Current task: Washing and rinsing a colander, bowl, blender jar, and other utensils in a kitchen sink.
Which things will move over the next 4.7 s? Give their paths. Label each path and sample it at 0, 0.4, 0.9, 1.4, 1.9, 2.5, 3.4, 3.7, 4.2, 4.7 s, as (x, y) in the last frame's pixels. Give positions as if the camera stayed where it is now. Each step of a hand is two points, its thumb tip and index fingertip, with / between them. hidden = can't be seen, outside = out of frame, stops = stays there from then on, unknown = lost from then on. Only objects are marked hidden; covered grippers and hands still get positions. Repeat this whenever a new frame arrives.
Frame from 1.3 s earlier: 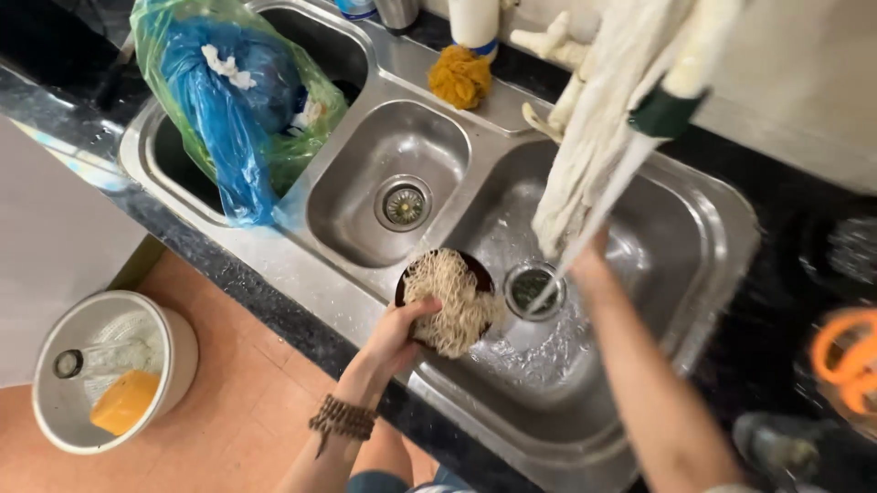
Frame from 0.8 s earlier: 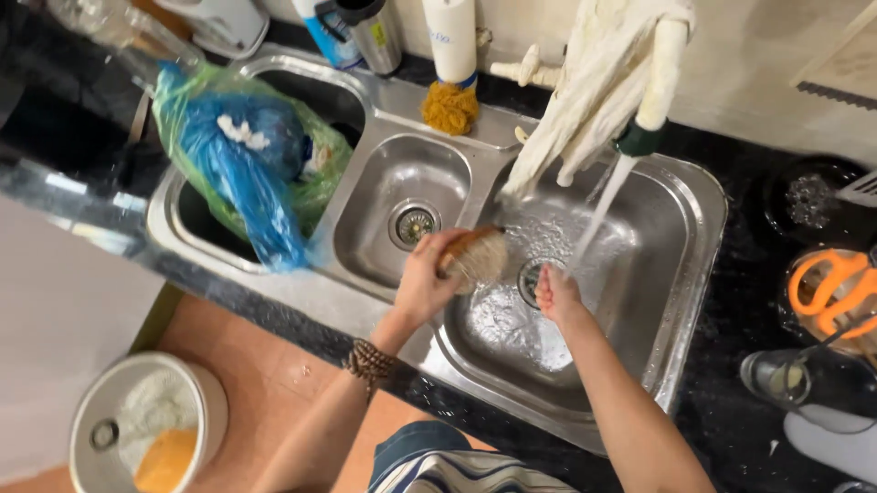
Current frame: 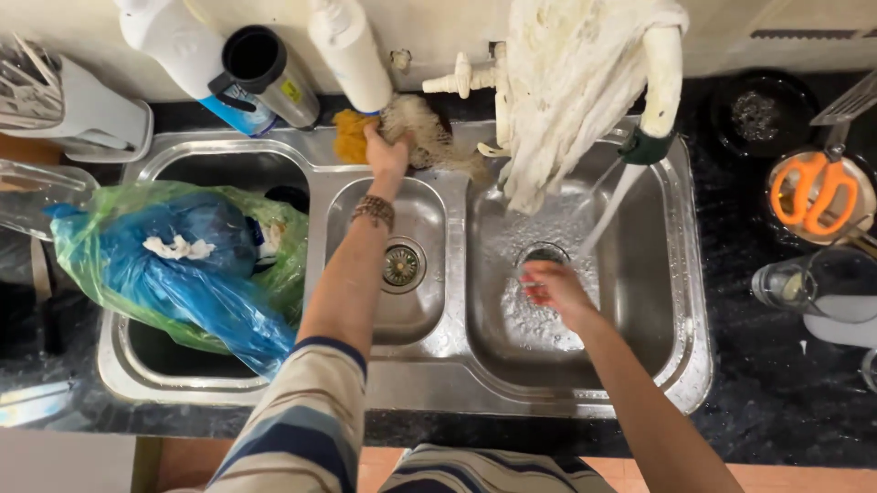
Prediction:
small dark brown bowl: (422, 134) (422, 140) (450, 145) stops
cream faucet lever: (491, 151) (491, 151) (491, 151) (491, 151) (491, 151) (491, 151) (539, 137) hidden hidden hidden
left hand: (409, 133)/(377, 122) (413, 164)/(383, 133) (507, 231)/(520, 229) (585, 281)/(598, 278) (520, 275)/(530, 270) (598, 274)/(605, 272) (547, 179)/(533, 125) (565, 200)/(556, 150) (565, 320)/(563, 278) (530, 408)/(509, 357)
right hand: (532, 268)/(527, 268) (465, 180)/(478, 141) (510, 197)/(509, 198) (746, 375)/(755, 359) (631, 299)/(620, 289) (607, 322)/(603, 321) (622, 234)/(612, 249) (659, 236)/(673, 269) (615, 289)/(628, 288) (570, 351)/(561, 316)

